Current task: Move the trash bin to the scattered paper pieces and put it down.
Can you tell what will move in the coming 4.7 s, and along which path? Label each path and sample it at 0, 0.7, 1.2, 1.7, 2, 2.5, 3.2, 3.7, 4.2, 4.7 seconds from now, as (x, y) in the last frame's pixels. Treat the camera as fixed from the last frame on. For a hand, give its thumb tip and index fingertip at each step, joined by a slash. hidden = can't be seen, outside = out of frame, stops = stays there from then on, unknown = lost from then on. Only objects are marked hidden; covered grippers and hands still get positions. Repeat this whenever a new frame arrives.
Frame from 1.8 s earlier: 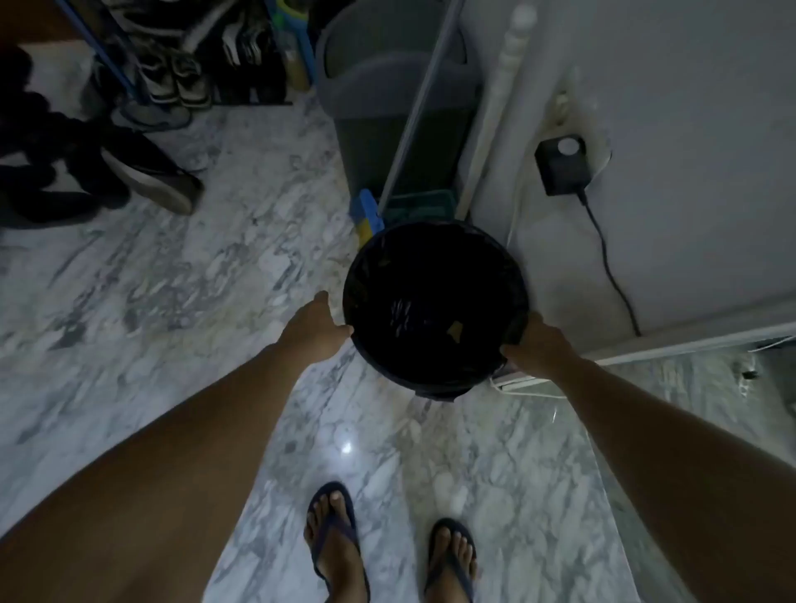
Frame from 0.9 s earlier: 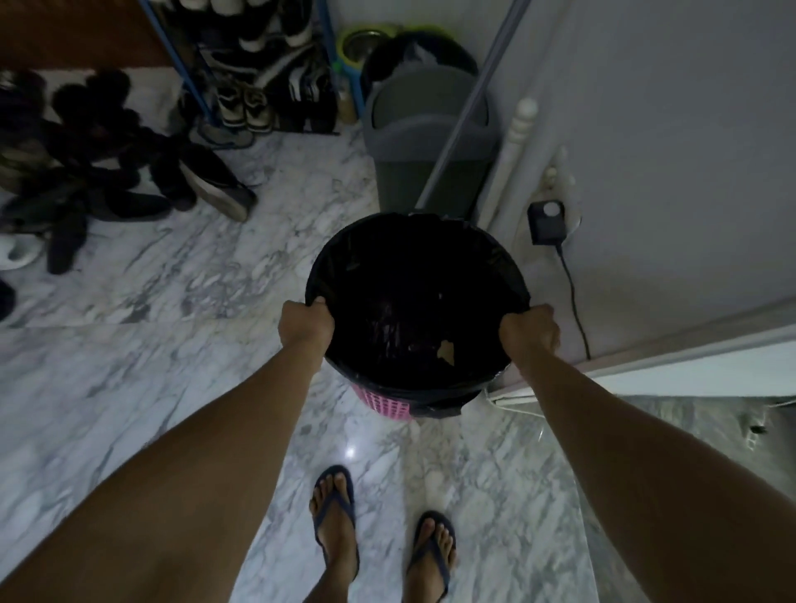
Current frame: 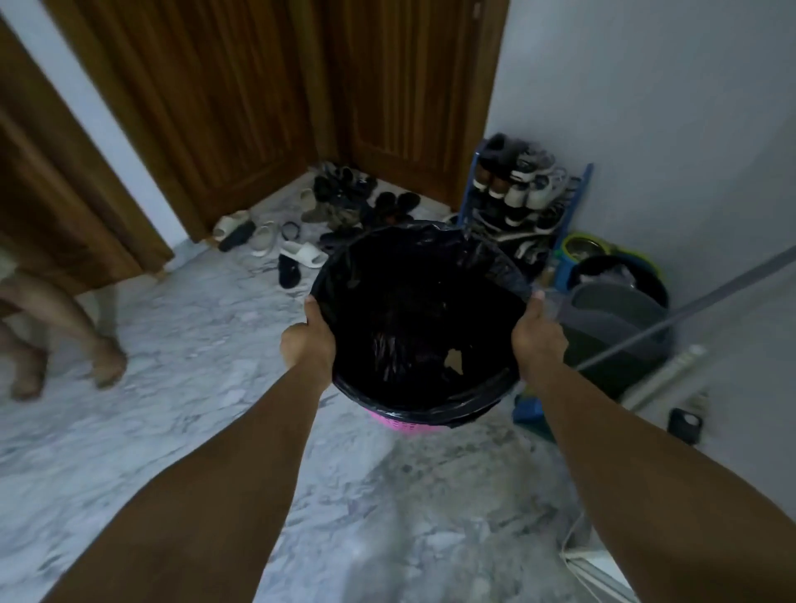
pink trash bin with black liner: (420, 324) (47, 397) outside outside outside outside outside outside outside outside
left hand: (304, 296)/(325, 337) outside outside outside unknown
right hand: (545, 292)/(537, 327) (81, 315)/(128, 339) outside outside outside unknown

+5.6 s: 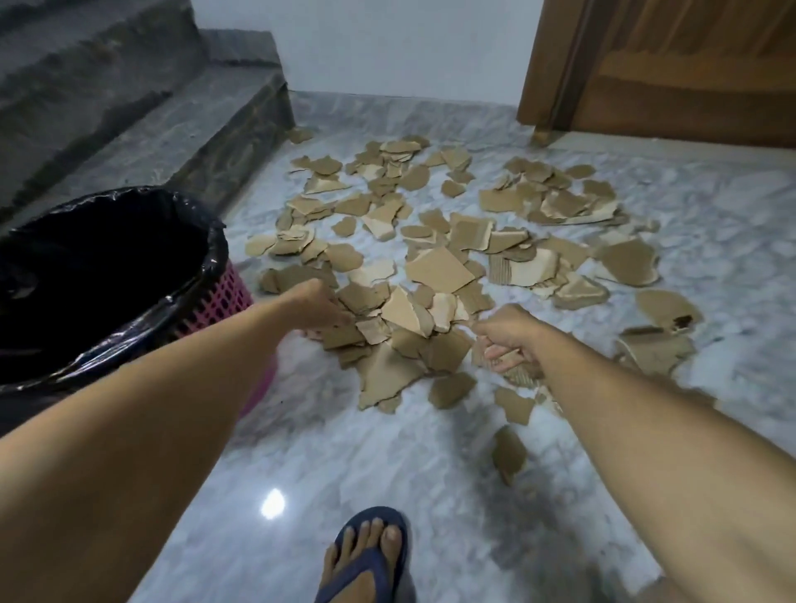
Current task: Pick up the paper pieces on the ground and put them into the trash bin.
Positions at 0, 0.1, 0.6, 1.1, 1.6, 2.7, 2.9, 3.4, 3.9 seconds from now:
handful of torn cardboard pieces: (398, 311) (398, 311) (398, 311) (394, 308) (386, 308) (242, 214) (122, 211) (60, 337) (60, 337)
left hand: (351, 321)/(334, 322) (365, 322)/(344, 319) (358, 318)/(329, 320) (364, 311)/(323, 329) (361, 323)/(340, 326) (197, 242)/(173, 228) (75, 251)/(41, 241) (48, 317)/(17, 320) (98, 311)/(76, 310)
right hand: (468, 326)/(477, 330) (479, 338)/(490, 344) (471, 327)/(480, 332) (433, 307)/(481, 297) (423, 316)/(437, 307) (345, 207)/(370, 187) (256, 190)/(291, 164) (144, 250)/(162, 251) (216, 232)/(216, 221)

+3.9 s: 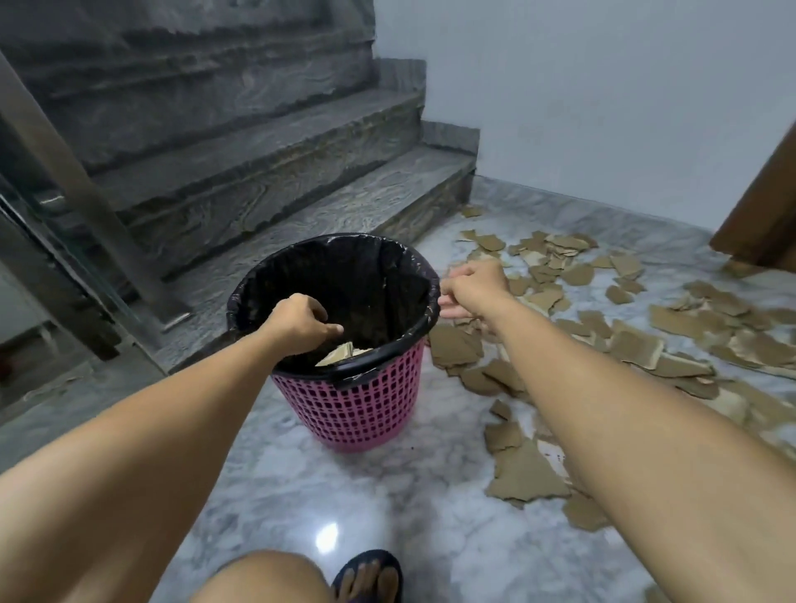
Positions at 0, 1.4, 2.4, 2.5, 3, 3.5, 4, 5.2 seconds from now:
pink trash bin with black liner: (345, 348) (345, 348) (345, 348) (345, 348) (345, 348) (345, 348) (345, 348) (382, 334)
handful of torn cardboard pieces: (529, 472) (593, 486) (592, 495) (590, 494) (590, 479) (597, 396) (481, 273) (386, 339)
left hand: (343, 325)/(324, 318) (546, 451)/(510, 426) (580, 477)/(561, 455) (576, 474)/(559, 451) (559, 452)/(548, 422) (564, 365)/(536, 333) (448, 249)/(427, 211) (334, 313)/(282, 293)
right hand: (444, 290)/(446, 281) (641, 503)/(672, 490) (632, 489)/(655, 502) (629, 495)/(650, 505) (655, 486)/(670, 485) (661, 400)/(674, 398) (543, 279)/(563, 272) (476, 291)/(477, 285)

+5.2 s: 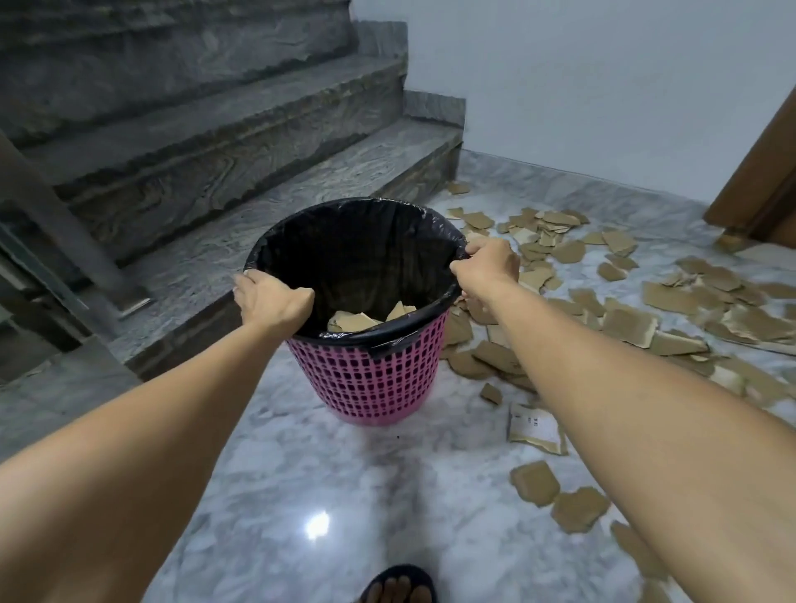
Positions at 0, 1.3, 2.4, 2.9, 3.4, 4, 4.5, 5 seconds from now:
pink trash bin with black liner: (364, 317) (421, 365) stops
handful of torn cardboard pieces: hidden hidden (605, 439) (660, 459) (655, 450) (639, 464) (631, 466) (653, 390)
left hand: (305, 294)/(245, 273) (587, 539)/(560, 464) (591, 461)/(538, 417) (629, 456)/(561, 410) (616, 452)/(571, 407) (627, 436)/(595, 409) (614, 438)/(599, 415) (624, 353)/(600, 326)
right hand: (461, 266)/(463, 259) outside/(645, 532) outside (766, 515)/outside (739, 458)/outside (675, 443)/(726, 455) (650, 467)/(689, 445) (687, 393)/(715, 385)

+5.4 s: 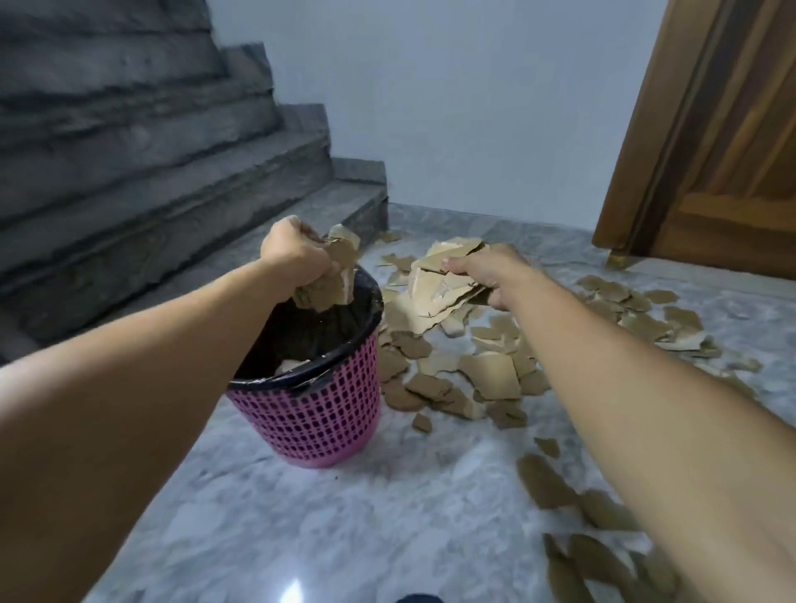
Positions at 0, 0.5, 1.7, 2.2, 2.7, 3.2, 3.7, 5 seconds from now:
handful of torn cardboard pieces: (404, 280) (291, 357) hidden hidden hidden hidden hidden hidden
handful of torn cardboard pieces: hidden hidden (486, 415) (471, 388) (494, 388) (504, 391) (504, 404) (508, 395)
left hand: (343, 262)/(321, 239) (276, 320)/(247, 303) (444, 430)/(418, 384) (440, 379)/(406, 366) (463, 382)/(413, 387) (476, 381)/(435, 366) (479, 392)/(480, 394) (491, 378)/(474, 332)
right hand: (431, 269)/(455, 265) (341, 274)/(355, 276) (524, 509)/(547, 446) (498, 388)/(523, 371) (580, 351)/(631, 369) (545, 373)/(568, 357) (531, 399)/(541, 391) (537, 398)/(532, 384)

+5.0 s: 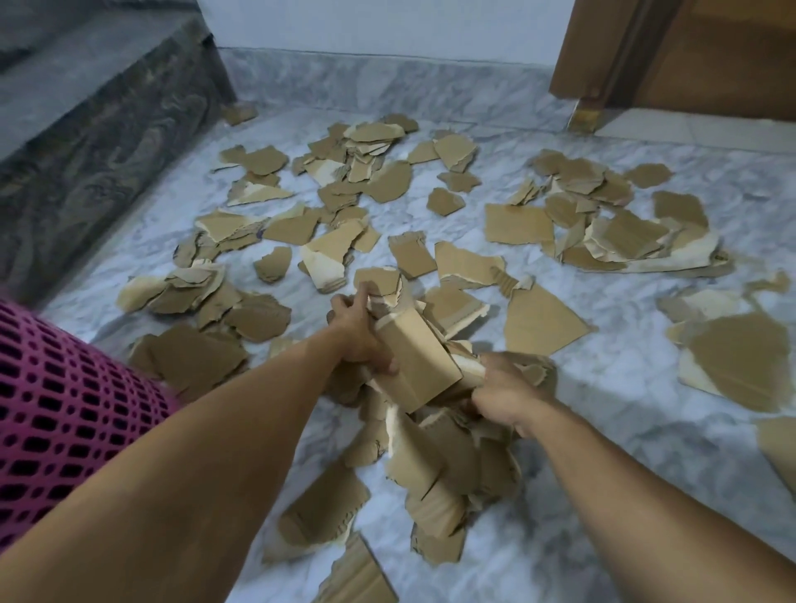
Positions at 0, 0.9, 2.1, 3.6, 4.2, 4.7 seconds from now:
handful of torn cardboard pieces: (429, 379) (409, 325) outside hidden hidden hidden
small bunch of cardboard scraps: hidden hidden (309, 530) (309, 530) (343, 520) (333, 424)
small bunch of cardboard scraps: hidden hidden (426, 575) (426, 575) (452, 504) (482, 439)
left hand: (394, 369)/(367, 284) (337, 310)/(343, 257) outside (101, 481)/(92, 416) outside/(368, 479) (363, 471)/(309, 386)
right hand: (470, 397)/(463, 367) (476, 353)/(483, 309) outside (280, 468)/(314, 418) outside/(420, 509) (540, 438)/(552, 398)

